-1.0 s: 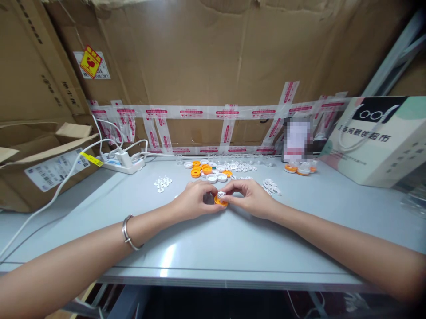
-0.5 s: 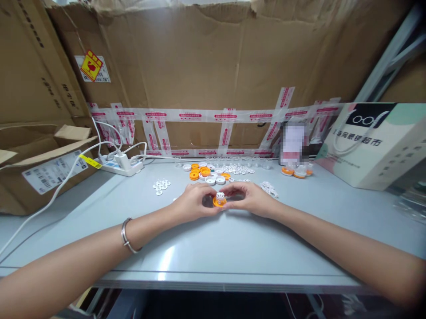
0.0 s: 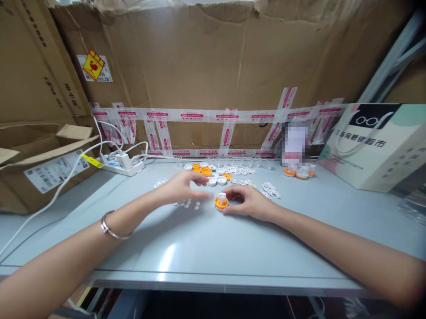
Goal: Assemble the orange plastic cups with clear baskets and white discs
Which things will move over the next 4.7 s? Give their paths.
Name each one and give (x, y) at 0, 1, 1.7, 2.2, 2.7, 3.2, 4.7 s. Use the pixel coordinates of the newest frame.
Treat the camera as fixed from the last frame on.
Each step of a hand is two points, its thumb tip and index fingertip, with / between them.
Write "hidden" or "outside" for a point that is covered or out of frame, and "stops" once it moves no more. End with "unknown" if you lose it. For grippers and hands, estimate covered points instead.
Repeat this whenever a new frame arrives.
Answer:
orange plastic cup: (222, 204) (221, 203) (221, 205) (221, 205) (221, 205) (221, 205) (226, 187)
clear plastic basket: hidden (180, 166) (222, 195) (222, 196) (222, 197) (221, 197) (226, 177)
small white plastic insert: (222, 197) (221, 196) (221, 198) (221, 199) (221, 199) (221, 198) (226, 179)
left hand: (209, 192)/(209, 183) (179, 163)/(181, 163) (222, 199)/(226, 196) (222, 200)/(224, 200) (224, 206)/(226, 200) (223, 198)/(227, 192) (226, 193)/(224, 183)
right hand: (223, 212)/(220, 198) (223, 211)/(219, 200) (222, 210)/(220, 201) (221, 211)/(220, 202) (221, 211)/(219, 203) (221, 210)/(219, 203) (227, 194)/(217, 189)

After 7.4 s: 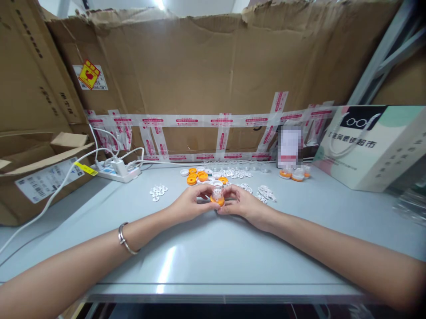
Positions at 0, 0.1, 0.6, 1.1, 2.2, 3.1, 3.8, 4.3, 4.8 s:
orange plastic cup: (218, 201) (218, 200) (217, 197) (215, 194) (212, 199) (211, 194) stops
clear plastic basket: (218, 191) (217, 191) (214, 189) (211, 186) (211, 191) (217, 194) (237, 200) (240, 205) hidden
round white disc base: hidden hidden (218, 204) (220, 201) (224, 212) (224, 211) (224, 211) (225, 211) (222, 222)
left hand: (220, 205)/(221, 198) (220, 204)/(221, 198) (220, 202)/(221, 195) (218, 198)/(218, 192) (216, 201)/(215, 198) (218, 200)/(214, 185) (212, 196)/(213, 193) (223, 218)/(226, 204) (220, 230)/(224, 219)
right hand: (218, 213)/(223, 195) (217, 210)/(222, 195) (219, 204)/(222, 193) (221, 203)/(222, 193) (229, 216)/(223, 210) (219, 186)/(216, 184) (235, 197)/(234, 192) (241, 208)/(234, 190) (233, 224)/(229, 221)

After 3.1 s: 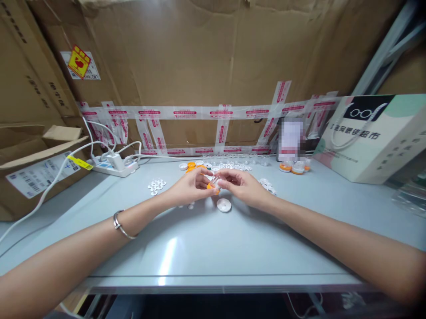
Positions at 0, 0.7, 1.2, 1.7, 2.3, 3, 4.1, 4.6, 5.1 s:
clear plastic basket: (216, 187) (237, 193) (240, 198) hidden hidden hidden hidden hidden hidden
round white disc base: (224, 205) (224, 205) (225, 205) (221, 216) (220, 216) (219, 216) (216, 215) stops
left hand: (217, 193)/(214, 178) (212, 189)/(212, 187) (223, 211)/(225, 197) (220, 223)/(223, 213) (217, 215)/(218, 215) (211, 218)/(212, 217) (213, 210)/(209, 210) (212, 214)/(213, 215) (212, 214)/(214, 214)
right hand: (218, 179)/(216, 177) (235, 190)/(234, 185) (241, 201)/(234, 183) (233, 217)/(228, 214) (220, 224)/(219, 214) (219, 224)/(216, 213) (218, 224)/(214, 213) stops

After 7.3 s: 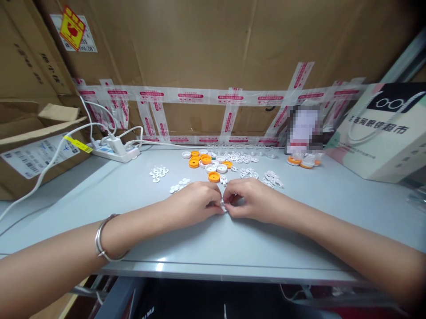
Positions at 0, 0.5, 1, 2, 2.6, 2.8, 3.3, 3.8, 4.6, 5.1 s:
left hand: (221, 211)/(221, 214) (223, 211)/(221, 211) (228, 216)/(227, 217) (227, 214)/(227, 216) (229, 211)/(225, 214) (227, 213)/(225, 215) (226, 213)/(226, 216) (226, 212)/(226, 215) (226, 212)/(225, 214) (226, 212)/(229, 193)
right hand: (229, 206)/(225, 207) (231, 207)/(226, 206) (228, 215)/(229, 209) (230, 216)/(232, 209) (224, 212)/(229, 209) (227, 212)/(231, 207) (230, 207)/(232, 206) (231, 206)/(231, 204) (227, 207)/(228, 199) (231, 203)/(230, 196)

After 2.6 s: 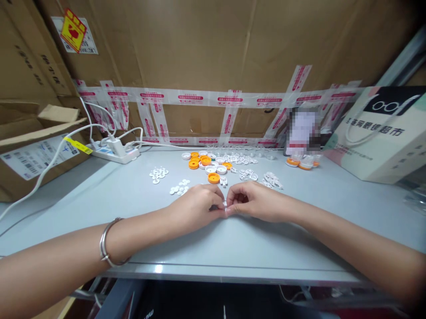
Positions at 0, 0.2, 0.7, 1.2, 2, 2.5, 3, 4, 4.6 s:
left hand: (228, 213)/(225, 216) (227, 214)/(225, 216) (226, 214)/(226, 217) (225, 214)/(226, 217) (225, 214)/(225, 216) (225, 213)/(229, 194) (227, 210)/(230, 195) (215, 184)/(216, 183) (217, 185)/(213, 184)
right hand: (224, 214)/(229, 210) (226, 213)/(230, 209) (230, 208)/(232, 208) (230, 207)/(231, 205) (227, 208)/(228, 200) (230, 205)/(230, 198) (232, 204)/(231, 196) (242, 173)/(238, 171) (238, 190)/(228, 179)

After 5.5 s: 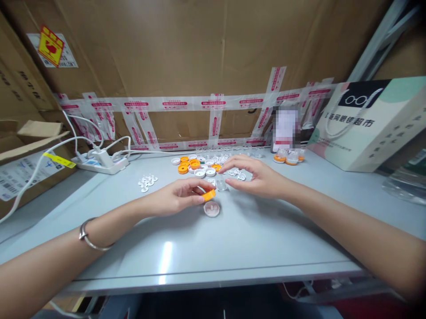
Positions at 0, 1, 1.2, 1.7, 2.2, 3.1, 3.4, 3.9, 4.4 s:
orange plastic cup: (209, 195) (209, 185) (211, 186) (209, 186) (210, 196) (209, 199) (207, 181) (211, 189) (211, 190)
round white disc base: (212, 208) (212, 208) (212, 208) (212, 208) (212, 208) (211, 206) (211, 186) (211, 195) (211, 196)
left hand: (208, 199)/(218, 192) (205, 190)/(212, 176) (205, 191)/(212, 178) (208, 191)/(211, 181) (214, 204)/(216, 194) (215, 208)/(214, 196) (208, 190)/(213, 181) (208, 191)/(216, 187) (210, 195)/(217, 190)
right hand: (228, 181)/(220, 176) (217, 202)/(214, 175) (213, 199)/(211, 179) (216, 194)/(212, 174) (230, 170)/(225, 160) (221, 175)/(220, 173) (215, 195)/(209, 175) (214, 199)/(212, 190) (215, 198)/(216, 189)

